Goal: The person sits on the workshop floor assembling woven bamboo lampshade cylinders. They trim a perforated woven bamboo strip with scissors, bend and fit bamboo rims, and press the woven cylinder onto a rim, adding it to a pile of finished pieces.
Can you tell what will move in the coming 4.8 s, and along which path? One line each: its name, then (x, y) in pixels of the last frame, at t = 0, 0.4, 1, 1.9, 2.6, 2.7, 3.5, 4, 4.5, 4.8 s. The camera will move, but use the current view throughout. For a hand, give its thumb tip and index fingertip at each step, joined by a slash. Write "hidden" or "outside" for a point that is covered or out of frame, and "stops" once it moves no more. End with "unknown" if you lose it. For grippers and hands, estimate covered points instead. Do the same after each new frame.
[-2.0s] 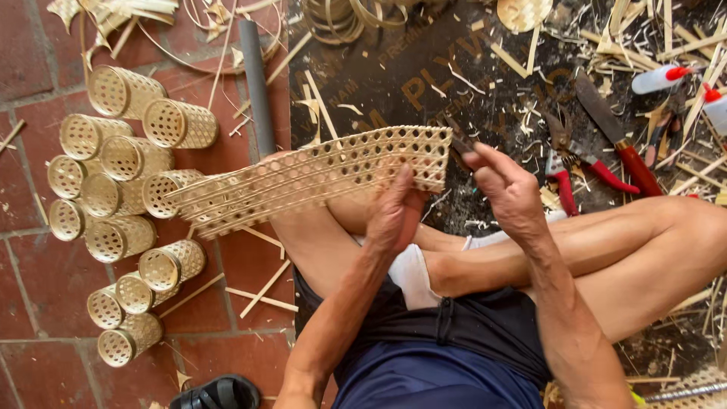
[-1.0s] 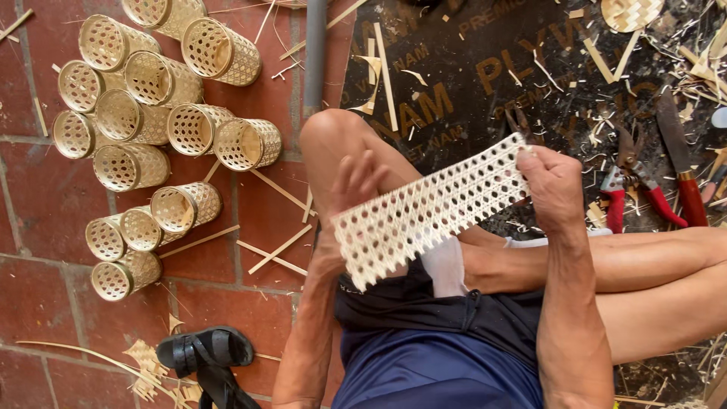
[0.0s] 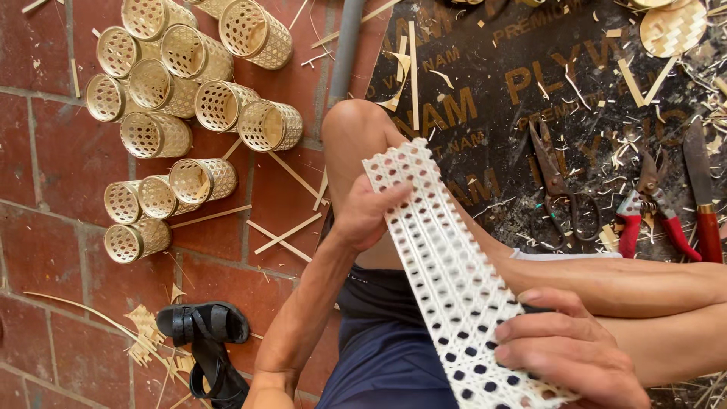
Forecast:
perforated woven bamboo strip: (452, 278) (440, 260) (410, 255) (435, 229) (444, 220) (444, 216) (434, 244) (432, 250) (426, 249) (424, 253)
left hand: (410, 185)/(424, 164) (421, 260)/(458, 235) (391, 245)/(423, 231) (377, 296)/(409, 285) (412, 278)/(412, 267) (415, 251)/(409, 253) (398, 230)/(419, 233) (426, 260)/(440, 255) (418, 246)/(434, 243) (416, 253)/(429, 251)
right hand: (525, 388)/(534, 341) (447, 242)/(439, 220) (435, 242)/(435, 199) (483, 180)/(484, 180) (477, 174)/(483, 160) (481, 181)/(482, 163) (463, 272)/(447, 247) (426, 282)/(448, 223) (418, 284)/(439, 224) (422, 274)/(436, 231)

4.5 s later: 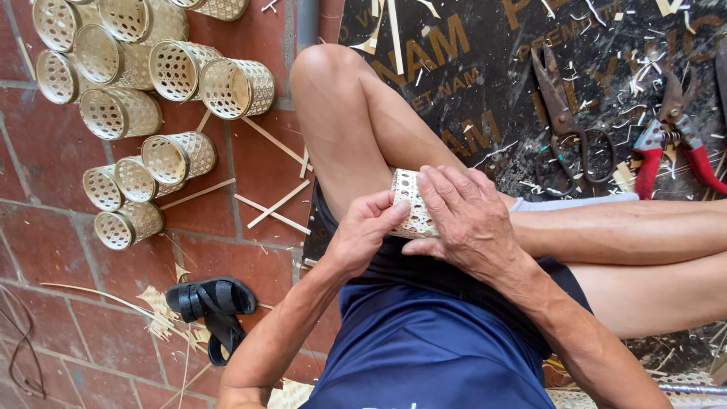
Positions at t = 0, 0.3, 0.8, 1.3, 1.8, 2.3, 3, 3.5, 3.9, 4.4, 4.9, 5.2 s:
perforated woven bamboo strip: (413, 204) (412, 209) (407, 201) (406, 204) (394, 185) (393, 180) (431, 134) (341, 121) (338, 133) (316, 154) (311, 166) (311, 165)
left hand: (405, 202)/(424, 198) (403, 211)/(418, 207) (403, 208)/(414, 198) (404, 224)/(413, 191) (402, 200)/(405, 168) (400, 191)/(402, 159) (413, 150)/(402, 118) (356, 145)/(338, 82) (359, 168)/(312, 92) (343, 179)/(290, 122) (340, 199)/(277, 130) (337, 197)/(277, 128)
right hand: (408, 244)/(425, 176) (412, 232)/(423, 184) (411, 261)/(423, 184) (418, 239)/(420, 171) (411, 210)/(399, 162) (411, 194)/(396, 156) (452, 153)/(446, 131) (369, 138)/(359, 122) (366, 132)/(358, 127) (448, 46)/(442, 44) outside outside

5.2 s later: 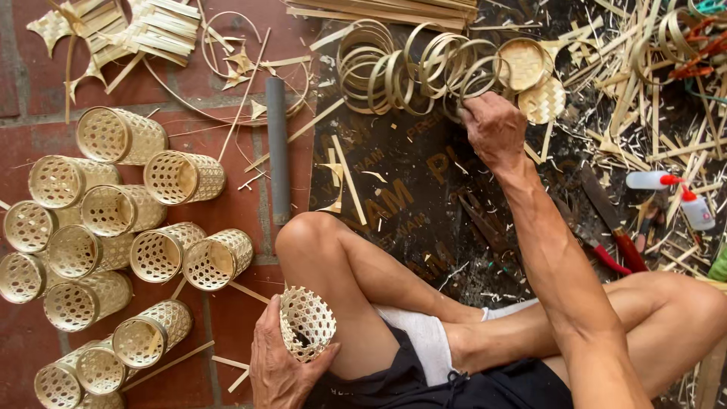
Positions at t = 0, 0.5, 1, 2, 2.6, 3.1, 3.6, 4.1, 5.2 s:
perforated woven bamboo strip: (306, 323) (321, 333) (378, 327) (414, 312) (418, 318) (417, 314) (413, 317) (413, 315) (405, 323)
bamboo rim ring: (477, 89) (528, 164) (497, 248) (438, 320) (419, 316) (418, 311) (414, 313) (414, 312) (404, 323)
left hand: (333, 347)/(272, 296) (346, 362)/(288, 305) (399, 355)/(356, 296) (429, 337)/(398, 285) (430, 337)/(408, 311) (428, 339)/(414, 311) (425, 341)/(407, 313) (426, 344)/(406, 307) (422, 366)/(394, 294)
right hand: (467, 110)/(470, 107) (562, 178)/(554, 165) (534, 245)/(521, 244) (477, 306)/(463, 291) (433, 295)/(430, 282) (429, 292)/(431, 281) (425, 290)/(424, 281) (421, 286)/(416, 281) (413, 291)/(413, 286)

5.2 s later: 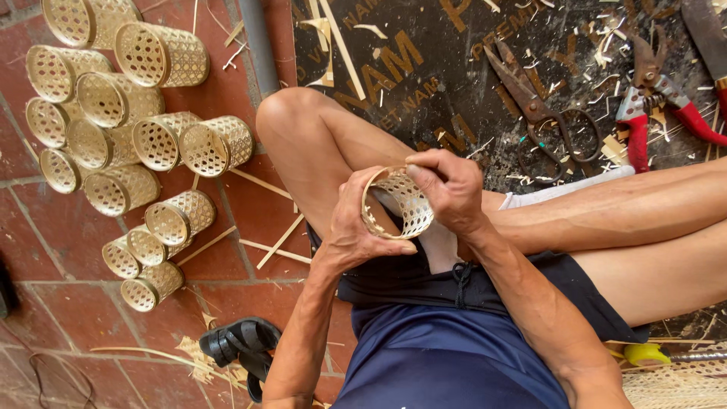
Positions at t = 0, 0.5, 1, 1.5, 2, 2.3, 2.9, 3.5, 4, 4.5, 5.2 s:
perforated woven bamboo strip: (399, 203) (411, 208) (420, 212) (406, 221) (332, 203) (336, 196) (364, 186) (368, 202) (414, 166) (439, 97) (436, 110)
bamboo rim ring: (398, 203) (411, 208) (417, 182) (369, 218) (303, 212) (314, 210) (348, 197) (369, 209) (414, 171) (439, 99) (436, 113)
bamboo rim ring: hidden hidden outside outside outside (511, 18) (348, 188) (347, 206) (405, 168) (439, 96) (435, 110)
left hand: (416, 248)/(384, 170) (429, 244)/(372, 167) (412, 240)/(388, 156) (408, 255)/(371, 177) (352, 226)/(292, 180) (360, 219)/(293, 176) (390, 204)/(325, 177) (340, 191)/(347, 175) (374, 163)/(381, 142) (405, 84)/(410, 63) (433, 145)/(430, 143)
right hand: (411, 167)/(411, 162) (415, 168)/(406, 166) (438, 193)/(430, 168) (410, 141)/(397, 149) outside (582, 4)/outside (389, 156)/(384, 139) (384, 169)/(382, 154) (433, 140)/(437, 110) (463, 59)/(460, 41) (472, 101)/(461, 63)

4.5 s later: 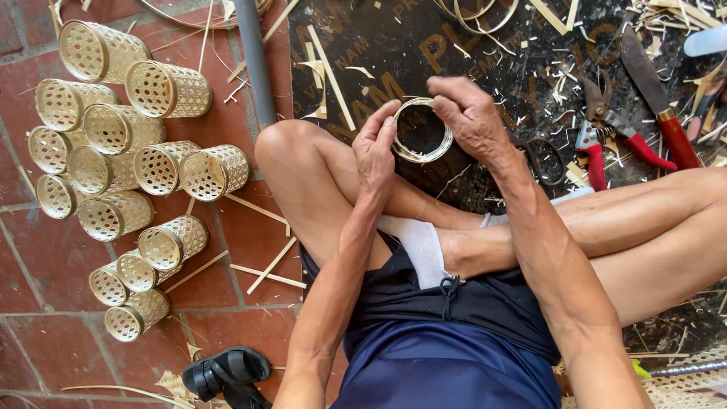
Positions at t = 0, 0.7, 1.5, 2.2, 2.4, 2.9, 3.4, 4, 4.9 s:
perforated woven bamboo strip: (421, 130) (419, 141) (429, 153) (422, 135) (424, 136) (429, 143) (428, 141) (425, 129) (419, 123)
bamboo rim ring: (421, 132) (419, 143) (406, 138) (422, 134) (424, 135) (429, 142) (428, 139) (402, 119) (396, 116)
bamboo rim ring: (421, 128) (418, 140) (451, 169) (423, 138) (425, 140) (429, 149) (429, 146) (448, 139) (444, 131)
left hand: (391, 118)/(396, 101) (417, 172)/(415, 170) (406, 157)/(411, 160) (415, 165)/(412, 165) (416, 168)/(420, 163) (426, 181)/(420, 175) (424, 180)/(421, 178) (399, 137)/(406, 141) (398, 134)/(405, 133)
right hand: (441, 98)/(438, 83) (450, 133)/(439, 102) (479, 163)/(482, 149) (443, 161)/(439, 144) (444, 167)/(447, 161) (438, 175)/(441, 169) (436, 125)/(445, 105) (452, 148)/(455, 112) (435, 152)/(458, 117)

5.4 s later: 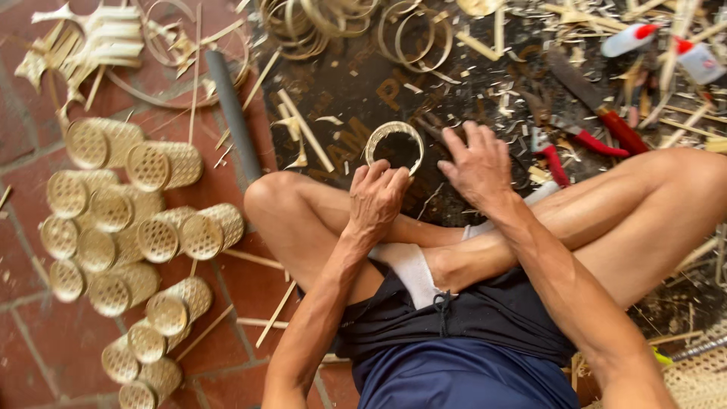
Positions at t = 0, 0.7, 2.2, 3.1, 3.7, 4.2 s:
perforated woven bamboo strip: (394, 150) (417, 153) (413, 159) (394, 165) (399, 163) (406, 161)
rusty metal scissors: (460, 148) (481, 112) (529, 144) stops
bamboo rim ring: (394, 149) (417, 153) (413, 159) (388, 165) (394, 164) (403, 162)
bamboo rim ring: (395, 152) (417, 156) (414, 162) (404, 165) (408, 162) (413, 160)
left hand: (408, 178)/(402, 178) (378, 169)/(373, 153) (383, 164)/(383, 158) (364, 171)/(367, 164) (367, 169)/(371, 164) (373, 169)/(377, 161)
right hand: (447, 162)/(448, 131) (471, 118)/(472, 106) (434, 134)/(433, 131) outside outside outside

